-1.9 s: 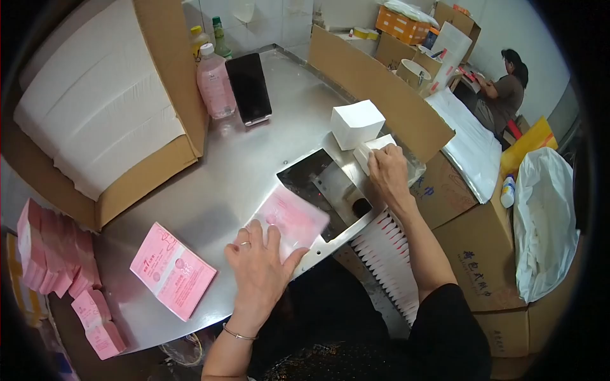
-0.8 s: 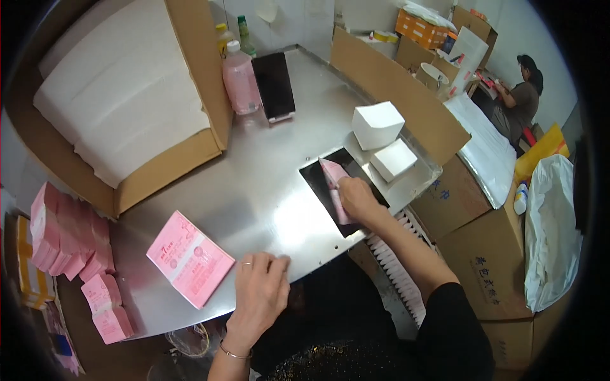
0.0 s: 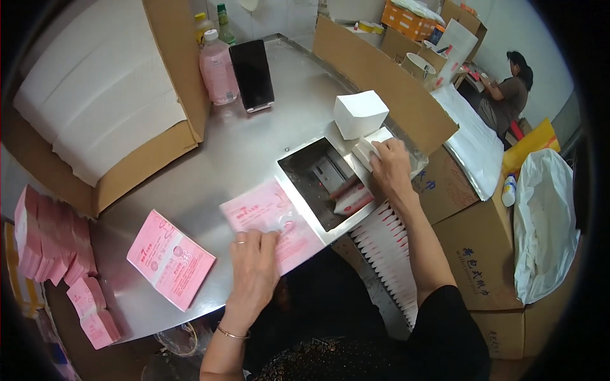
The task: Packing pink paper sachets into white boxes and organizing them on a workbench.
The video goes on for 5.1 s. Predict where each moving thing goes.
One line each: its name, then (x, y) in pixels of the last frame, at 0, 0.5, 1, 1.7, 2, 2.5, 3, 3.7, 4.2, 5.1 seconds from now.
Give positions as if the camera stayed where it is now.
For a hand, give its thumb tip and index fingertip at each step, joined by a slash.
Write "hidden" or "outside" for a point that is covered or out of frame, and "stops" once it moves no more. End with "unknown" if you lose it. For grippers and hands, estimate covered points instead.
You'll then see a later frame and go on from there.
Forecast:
pink printed sachet: (272, 227) (282, 205) (282, 212) (290, 190) (312, 188) (345, 186) hidden hidden hidden hidden
pink printed sachet: (171, 259) (171, 259) (171, 259) (171, 259) (171, 259) (170, 252) (288, 233) (284, 207) (292, 209) (280, 217)
short stack of white tissues: (373, 149) (373, 149) (373, 149) (373, 149) (373, 149) (373, 149) (373, 149) (370, 159) (384, 75) (349, 101)
left hand: (271, 251)/(275, 235) (297, 244)/(265, 206) (289, 237)/(272, 215) (291, 253)/(284, 215) outside (173, 273)/(159, 254) (281, 260)/(278, 241) (302, 232)/(280, 212) (298, 234)/(285, 220) (290, 234)/(274, 222)
right hand: (374, 156)/(374, 150) (276, 228)/(273, 215) (370, 154)/(374, 157) (287, 193)/(283, 185) (328, 195)/(326, 188) (367, 158)/(373, 160) (346, 186)/(340, 170) (374, 167)/(378, 155) (390, 98)/(391, 89) (356, 110)/(357, 105)

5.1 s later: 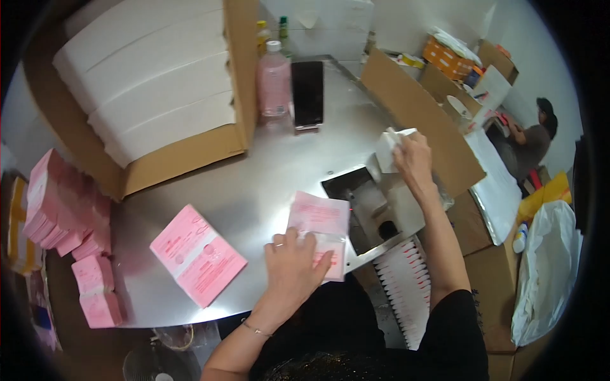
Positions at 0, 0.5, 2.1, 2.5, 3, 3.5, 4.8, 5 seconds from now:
pink printed sachet: (318, 235) (325, 215) hidden hidden hidden hidden hidden hidden
pink printed sachet: (197, 254) (197, 254) (194, 241) (300, 245) (325, 241) (322, 236) (372, 218) (372, 218)
stack of white tissues: (392, 155) (392, 155) (417, 178) stops
left hand: (324, 253)/(312, 239) (326, 263)/(318, 219) (229, 259)/(227, 245) (308, 261)/(313, 247) (330, 272)/(309, 230) (334, 258)/(316, 233) (243, 272)/(245, 263) (214, 249)/(210, 243)
right hand: (402, 147)/(402, 142) (322, 240)/(312, 213) (422, 169)/(423, 165) (426, 172)/(423, 167) (329, 250)/(325, 237) (416, 171)/(419, 164) (403, 192)/(400, 183) (420, 176)/(421, 173)

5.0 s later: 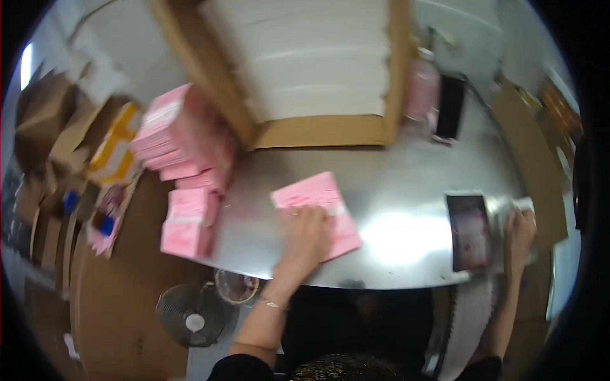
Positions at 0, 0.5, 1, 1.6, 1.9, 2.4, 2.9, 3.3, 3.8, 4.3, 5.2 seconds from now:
pink printed sachet: (315, 215) (356, 232) (411, 218) (412, 239) (417, 252) (433, 227) (466, 238) (466, 238) hidden hidden hidden
pink printed sachet: hidden (308, 221) (308, 221) (308, 221) (308, 221) (308, 221) (310, 223) (400, 245) (409, 239) (407, 240) (412, 241)
small wad of folded white tissues: hidden hidden hidden hidden hidden hidden hidden hidden hidden (501, 210) (406, 268)
left hand: (321, 222)/(318, 216) (349, 240)/(351, 234) (409, 265)/(411, 231) (404, 264)/(398, 235) (401, 268)/(409, 246) (394, 272)/(408, 243) (290, 241)/(293, 228) (376, 261)/(394, 248) (397, 275)/(407, 237) (409, 265)/(407, 232) (395, 271)/(407, 238)
right hand: (511, 212)/(513, 210) (508, 213)/(509, 205) (381, 242)/(377, 236) (498, 210)/(498, 215) (499, 221)/(502, 203) (431, 231)/(429, 214) (501, 217)/(505, 217) (506, 216)/(505, 217) (408, 270)/(409, 254) (502, 216)/(507, 215) (405, 281)/(402, 265)

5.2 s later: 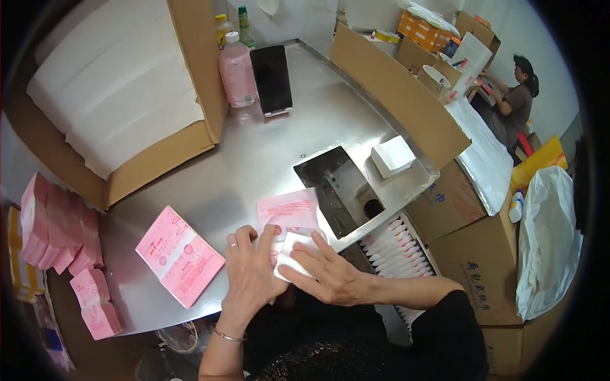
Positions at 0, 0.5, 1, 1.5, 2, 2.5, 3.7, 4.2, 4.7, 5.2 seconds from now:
pink printed sachet: (289, 229) (338, 193) (361, 200) hidden hidden hidden hidden hidden hidden hidden
pink printed sachet: (179, 255) (179, 255) (180, 250) (294, 236) (281, 232) (283, 221) (356, 190) hidden hidden hidden
pink printed sachet: hidden hidden hidden (180, 256) (180, 256) (180, 256) (176, 250) (280, 233) (290, 211) (279, 226)
left hand: (289, 263)/(282, 227) outside (182, 272)/(169, 255) (281, 264)/(283, 249) (287, 254)/(277, 225) (299, 247)/(278, 228) (181, 278)/(178, 268) (286, 253)/(284, 247) (302, 258)/(274, 216) (298, 253)/(273, 230)
right hand: (304, 268)/(290, 255) (354, 196)/(353, 197) (386, 158)/(391, 157) (370, 181)/(366, 164) (330, 221)/(328, 211) (389, 164)/(388, 155) (385, 163)/(389, 168) (392, 163)/(392, 157) (286, 233)/(283, 225) (388, 165)/(392, 169)

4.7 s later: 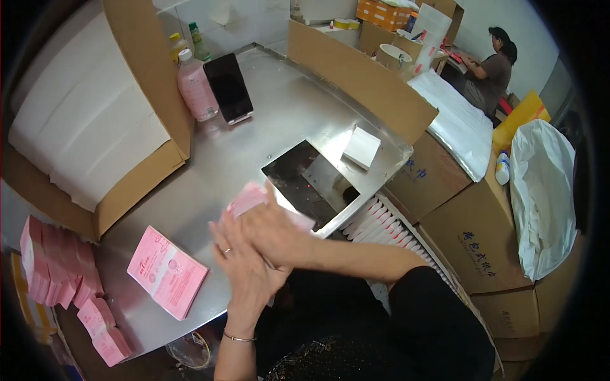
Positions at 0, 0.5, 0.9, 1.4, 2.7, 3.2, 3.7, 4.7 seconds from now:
pink printed sachet: (262, 213) (253, 230) (256, 233) (255, 234) (252, 197) (300, 181) hidden hidden
left hand: (281, 257)/(246, 221) (276, 252)/(247, 234) (279, 255)/(249, 233) (277, 252)/(248, 233) (276, 252)/(267, 233) (267, 294)/(265, 277) (88, 169)/(56, 159) (38, 117)/(17, 121)
right hand: (263, 235)/(259, 228) (354, 151)/(359, 154) (352, 154)/(357, 153) (356, 149)/(359, 154) (257, 201)/(256, 195) (297, 191)/(296, 187) (103, 102)/(111, 49) (87, 60)/(108, 17)

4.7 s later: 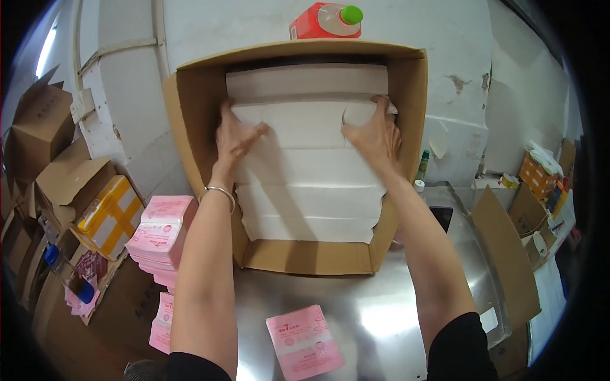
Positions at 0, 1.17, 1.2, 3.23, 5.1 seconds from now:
long row of white tissues: (310, 124) (399, 285) (397, 287) (362, 287) (464, 275)
left hand: (264, 128)/(232, 103) (348, 311)/(333, 280) (346, 314)/(334, 284) (339, 298)/(345, 279) unknown
right hand: (345, 126)/(375, 99) (440, 293)/(452, 271) (438, 295)/(451, 274) (419, 300)/(423, 275) (520, 349)/(525, 341)

